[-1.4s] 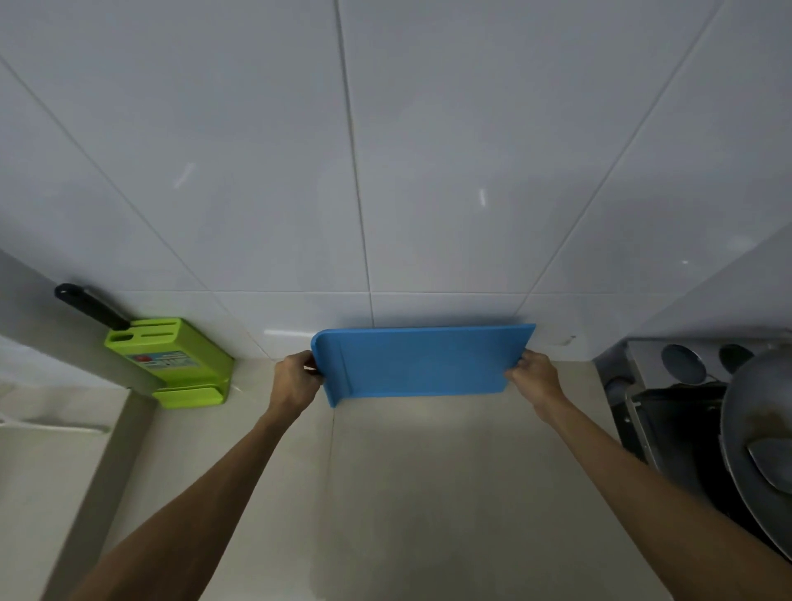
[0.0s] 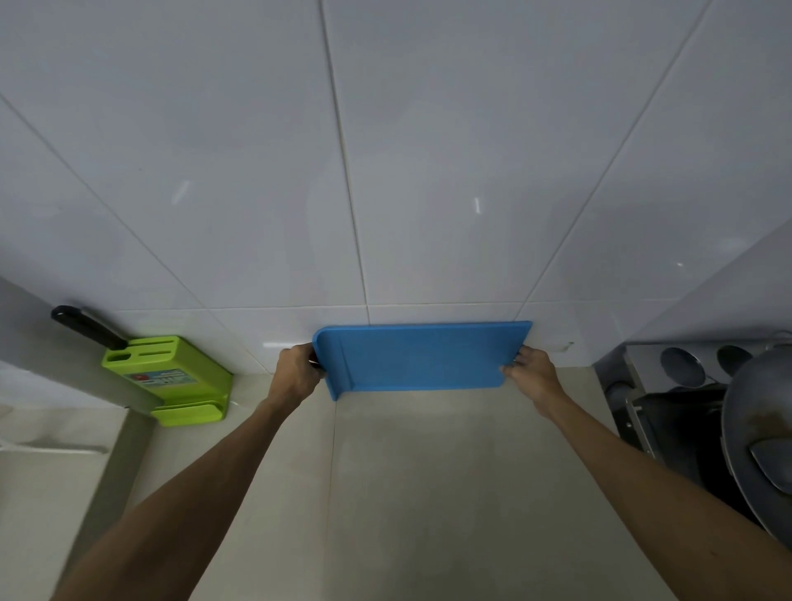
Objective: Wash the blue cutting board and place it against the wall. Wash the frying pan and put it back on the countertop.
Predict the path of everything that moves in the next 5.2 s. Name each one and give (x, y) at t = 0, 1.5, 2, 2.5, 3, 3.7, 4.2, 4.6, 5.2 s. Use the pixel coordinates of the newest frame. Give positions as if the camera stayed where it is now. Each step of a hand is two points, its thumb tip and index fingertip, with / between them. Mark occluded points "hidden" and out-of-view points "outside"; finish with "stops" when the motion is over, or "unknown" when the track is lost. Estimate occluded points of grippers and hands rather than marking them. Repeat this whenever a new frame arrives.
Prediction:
blue cutting board: (421, 357) (425, 330) (425, 330) (425, 330) (425, 330) (425, 330) hidden hidden hidden
left hand: (319, 372)/(321, 359) (277, 398)/(260, 355) outside outside outside outside outside outside outside
right hand: (503, 370)/(503, 348) (509, 377)/(531, 352) (355, 454)/(415, 386) outside outside outside outside outside outside

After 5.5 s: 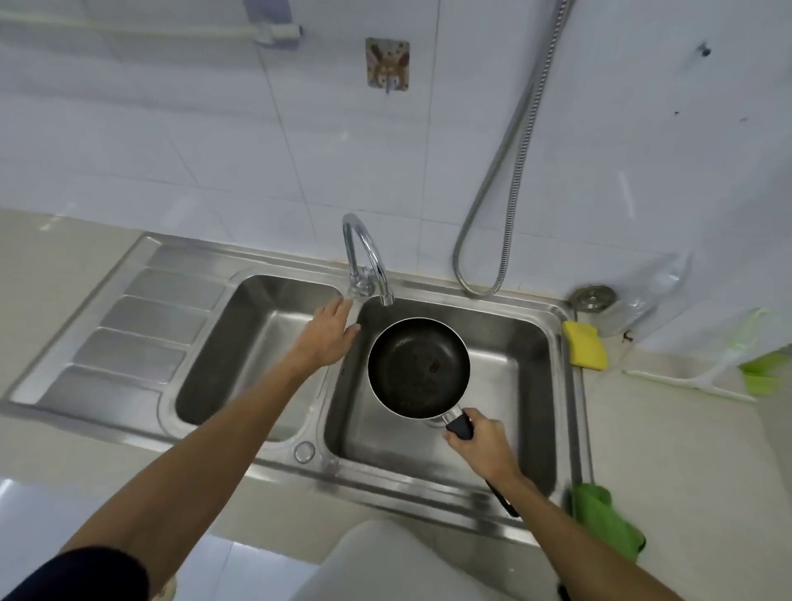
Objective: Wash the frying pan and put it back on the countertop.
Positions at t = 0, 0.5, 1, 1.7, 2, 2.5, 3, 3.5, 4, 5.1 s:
black frying pan: (418, 368) (414, 357) (413, 353) (406, 346) (407, 345) (405, 362) (413, 362) (414, 351) (410, 359) (400, 347)
yellow sponge: (585, 346) (585, 346) (585, 346) (585, 346) (585, 346) (577, 336) (414, 339) (433, 336) (407, 339) (404, 322)
left hand: (354, 324)/(347, 297) (370, 287)/(369, 275) (364, 307)/(364, 278) (415, 386)/(430, 410) (421, 387)/(431, 397) (377, 387)/(370, 405) (394, 405)/(385, 395) (384, 392)/(375, 392) (376, 400)/(375, 394) (370, 390)/(368, 374)
right hand: (447, 433)/(459, 427) (435, 413)/(447, 405) (432, 411)/(444, 403) (441, 398)/(438, 398) (443, 396)/(440, 400) (563, 348)/(586, 339) (416, 353)/(416, 343) (441, 345)/(438, 340) (415, 351)/(408, 337) (400, 340)/(409, 315)

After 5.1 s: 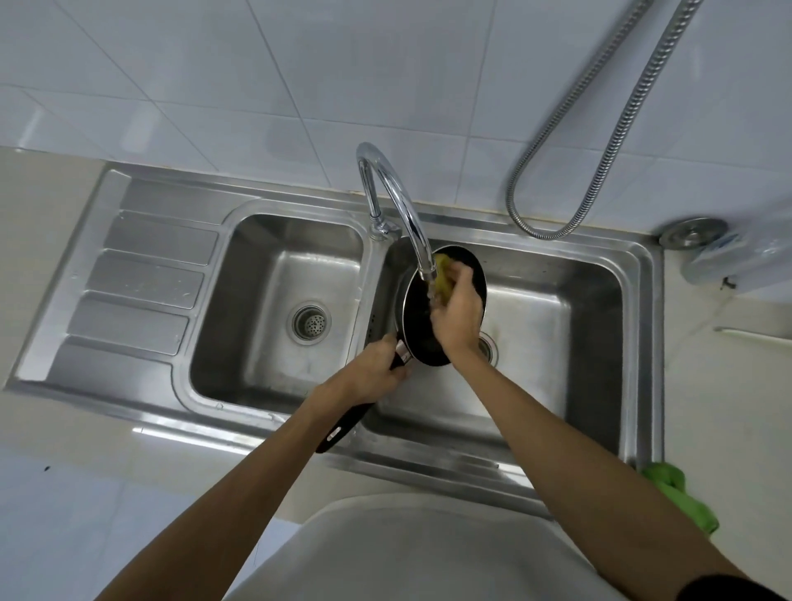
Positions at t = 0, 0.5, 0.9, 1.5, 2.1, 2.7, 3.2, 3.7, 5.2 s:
black frying pan: (438, 306) (432, 295) (433, 294) (444, 304) (459, 312) (453, 298) (438, 318) (442, 331) (429, 321)
yellow sponge: (443, 278) (414, 314) (424, 312) (484, 329) (504, 355) (535, 333) (434, 283) (423, 278) (424, 313)
left hand: (407, 368)/(403, 350) (399, 361)/(397, 346) (390, 356)/(390, 337) (387, 367)/(388, 339) (401, 362)/(388, 384) (397, 356)/(380, 378) (388, 377)/(373, 385) (392, 385)/(375, 390) (388, 370)/(370, 389)
right hand: (438, 302)/(450, 270) (418, 334)/(410, 308) (430, 315)/(418, 295) (476, 288)/(466, 286) (502, 312)/(490, 310) (534, 311)/(533, 314) (438, 290)/(433, 268) (439, 291)/(428, 273) (439, 317)/(433, 300)

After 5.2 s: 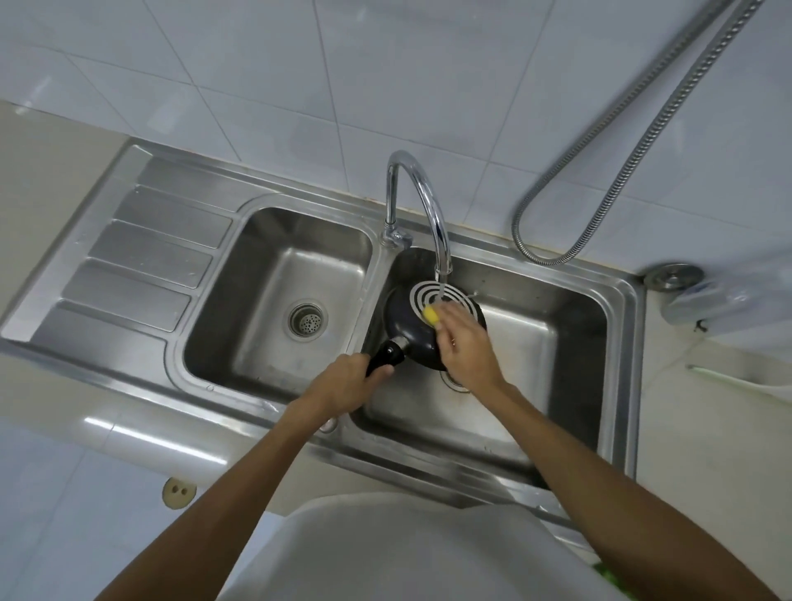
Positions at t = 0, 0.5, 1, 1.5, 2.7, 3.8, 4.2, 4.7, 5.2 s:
black frying pan: (433, 325) (436, 334) (429, 334) (432, 336) (443, 317) (438, 318) (463, 341) (457, 338) (481, 351)
yellow sponge: (432, 315) (410, 294) (433, 308) (415, 315) (510, 330) (444, 354) (430, 359) (472, 335) (638, 318)
left hand: (389, 367)/(369, 383) (386, 376)/(366, 385) (378, 382)/(361, 387) (383, 381)/(367, 382) (370, 376)/(359, 367) (381, 374)/(376, 368) (402, 396)/(394, 391) (401, 391)/(394, 388) (427, 405)/(418, 415)
right hand: (443, 322)/(438, 306) (422, 298)/(413, 287) (425, 324)/(454, 282) (426, 324)/(412, 296) (491, 318)/(490, 310) (459, 359)/(440, 354) (423, 368)/(416, 351) (484, 352)/(479, 332) (647, 338)/(656, 323)

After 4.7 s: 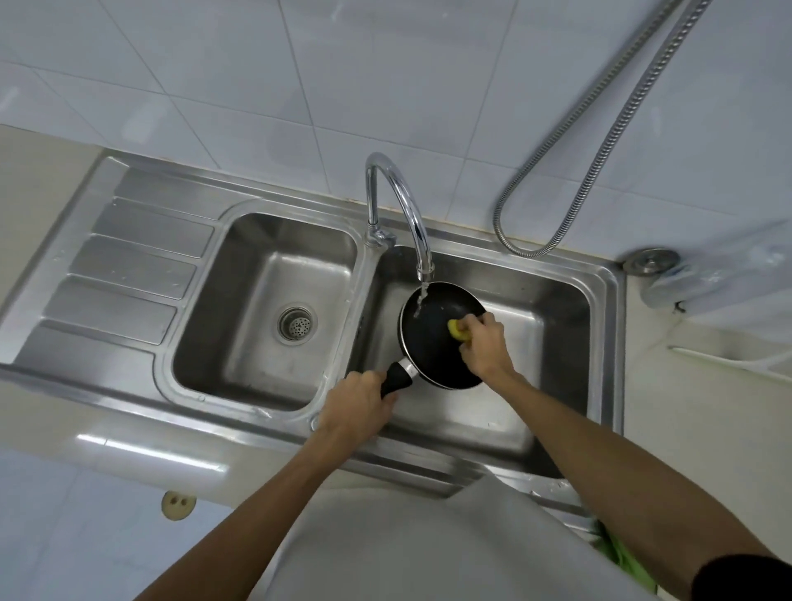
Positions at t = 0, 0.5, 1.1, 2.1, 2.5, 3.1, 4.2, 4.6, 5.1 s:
black frying pan: (443, 335) (468, 346) (453, 322) (446, 321) (435, 328) (425, 316) (394, 323) (399, 323) (398, 317)
yellow sponge: (459, 330) (618, 304) (635, 328) stops
left hand: (391, 390)/(384, 387) (418, 402)/(409, 413) (426, 392)/(417, 412) (437, 368)/(454, 386) (418, 383)/(432, 405) (395, 354)/(384, 385) (360, 358)/(339, 378) stops
right hand: (471, 347)/(465, 326) (626, 323)/(634, 308) (480, 340)/(486, 336) (457, 335)/(446, 343) (441, 325)/(440, 317) (398, 314)/(392, 318) (419, 291)/(419, 290) (370, 246)/(369, 232) (399, 234)/(403, 240)

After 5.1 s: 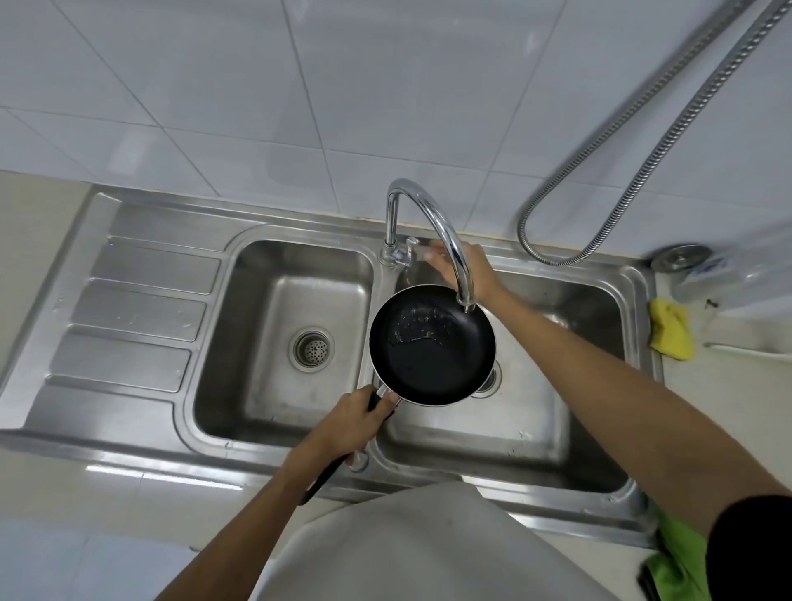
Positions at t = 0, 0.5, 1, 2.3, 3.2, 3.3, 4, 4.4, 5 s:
black frying pan: (432, 344) (504, 382) (559, 403) (601, 425) (594, 401) (592, 411) (598, 401) (599, 401) (595, 391)
green cloth: (678, 560) (678, 560) (678, 560) (668, 408) (597, 426) (607, 424) (637, 413) (640, 424) (619, 461)
left hand: (396, 391)/(378, 413) (474, 439)/(459, 446) (537, 449)/(526, 479) (562, 468)/(543, 483) (557, 451)/(532, 488) (559, 457)/(535, 493) (565, 450)/(544, 483) (565, 455)/(544, 482) (571, 445)/(561, 476)
right hand: (424, 257)/(428, 262) (558, 353)/(553, 332) (663, 495)/(667, 474) (644, 401)/(653, 360) (567, 440)/(555, 406) (581, 426)/(570, 390) (607, 396)/(606, 354) (634, 393)/(638, 355) (586, 452)/(590, 406)

